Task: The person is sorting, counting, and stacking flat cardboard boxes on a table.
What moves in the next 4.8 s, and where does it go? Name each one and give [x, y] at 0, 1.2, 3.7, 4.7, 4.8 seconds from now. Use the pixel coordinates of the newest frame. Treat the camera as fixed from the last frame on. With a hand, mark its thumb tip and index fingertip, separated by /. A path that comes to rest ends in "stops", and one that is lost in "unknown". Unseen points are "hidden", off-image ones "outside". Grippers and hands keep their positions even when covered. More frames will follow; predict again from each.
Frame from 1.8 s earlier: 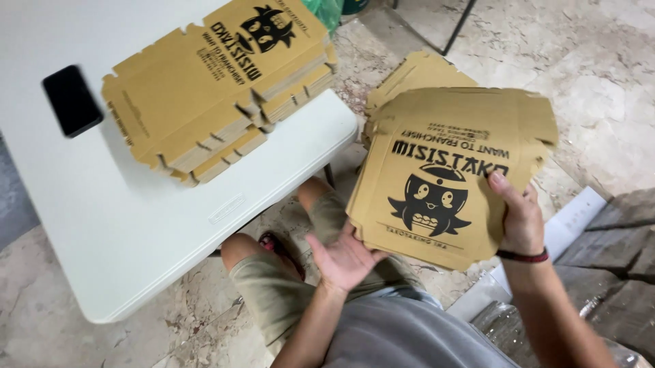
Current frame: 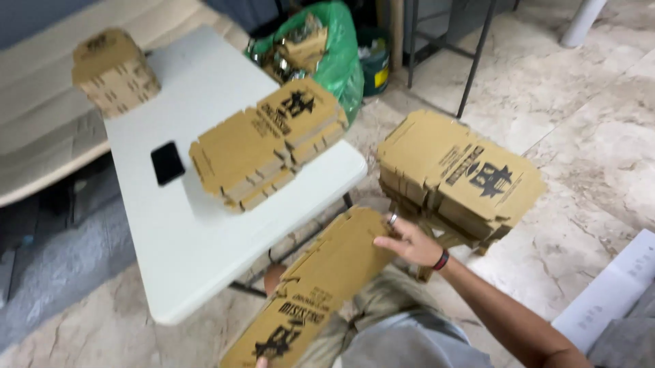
bundle of flat printed cardboard boxes: [312, 286] [324, 298] [328, 279] [326, 288] [323, 287]
left hand: [261, 325]/[254, 316] [273, 345]/[220, 317] [322, 293]/[305, 301] [293, 334]/[279, 325] [292, 332]/[278, 324]
right hand: [367, 242]/[370, 230] [398, 235]/[391, 239] [392, 269]/[379, 257] [365, 244]/[357, 231] [363, 241]/[376, 229]

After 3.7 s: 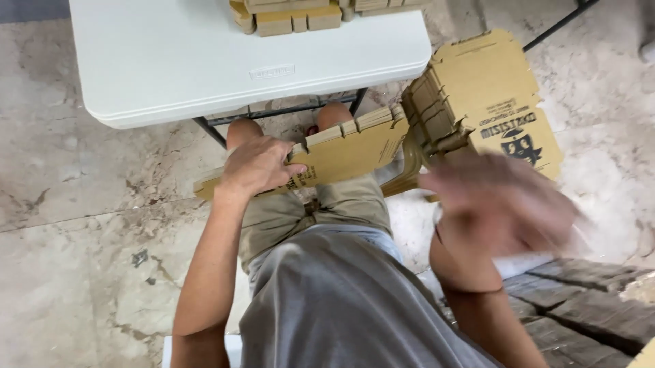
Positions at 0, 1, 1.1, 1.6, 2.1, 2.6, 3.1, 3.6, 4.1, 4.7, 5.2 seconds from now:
bundle of flat printed cardboard boxes: [317, 162] [307, 168] [306, 166] [287, 168] [296, 198] [290, 192] [287, 192] [291, 204] [272, 216] [270, 218] [279, 225]
left hand: [305, 172]/[282, 172] [250, 194]/[236, 178] [251, 192]/[237, 177] [242, 206]/[240, 212] [232, 209]/[240, 200] [204, 227]/[200, 214] [207, 181]/[183, 162] [239, 162]/[256, 179] [205, 164]/[229, 194] [197, 167]/[227, 189] [190, 184]/[216, 213]
right hand: [460, 204]/[455, 184] [377, 146]/[376, 128] [377, 142]/[399, 137] [331, 162]/[353, 163] [288, 139]/[299, 120] [290, 138]/[324, 132] [281, 165]/[307, 142] [253, 209]/[283, 179] [237, 209]/[261, 188] [237, 214]/[258, 183] [340, 227]/[333, 219]

